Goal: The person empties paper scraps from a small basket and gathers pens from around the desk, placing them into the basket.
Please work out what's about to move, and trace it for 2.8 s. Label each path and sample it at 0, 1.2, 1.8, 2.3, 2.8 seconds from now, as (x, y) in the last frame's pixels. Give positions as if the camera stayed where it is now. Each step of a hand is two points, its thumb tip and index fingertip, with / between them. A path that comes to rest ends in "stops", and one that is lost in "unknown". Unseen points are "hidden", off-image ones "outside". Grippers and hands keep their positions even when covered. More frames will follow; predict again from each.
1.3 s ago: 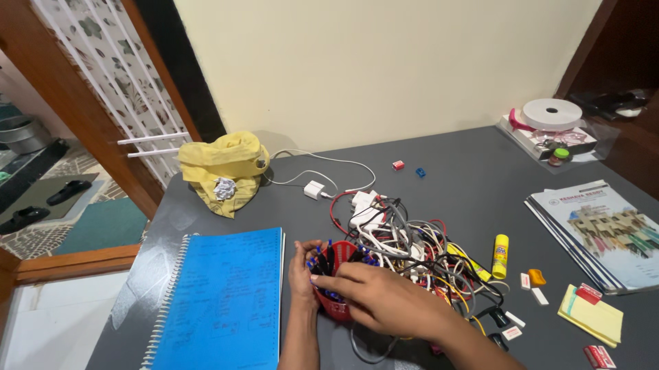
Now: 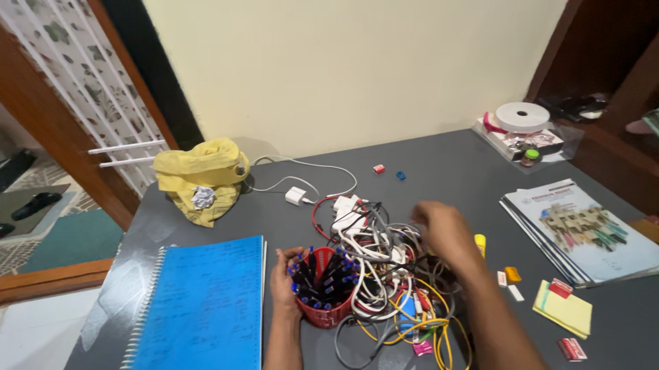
black pen with blue cap: hidden hidden hidden (435, 207) (329, 261)
right hand: (427, 227)/(416, 214) (418, 226)/(409, 215) (417, 249)/(417, 240) (441, 216)/(442, 208) (335, 253)/(336, 235)

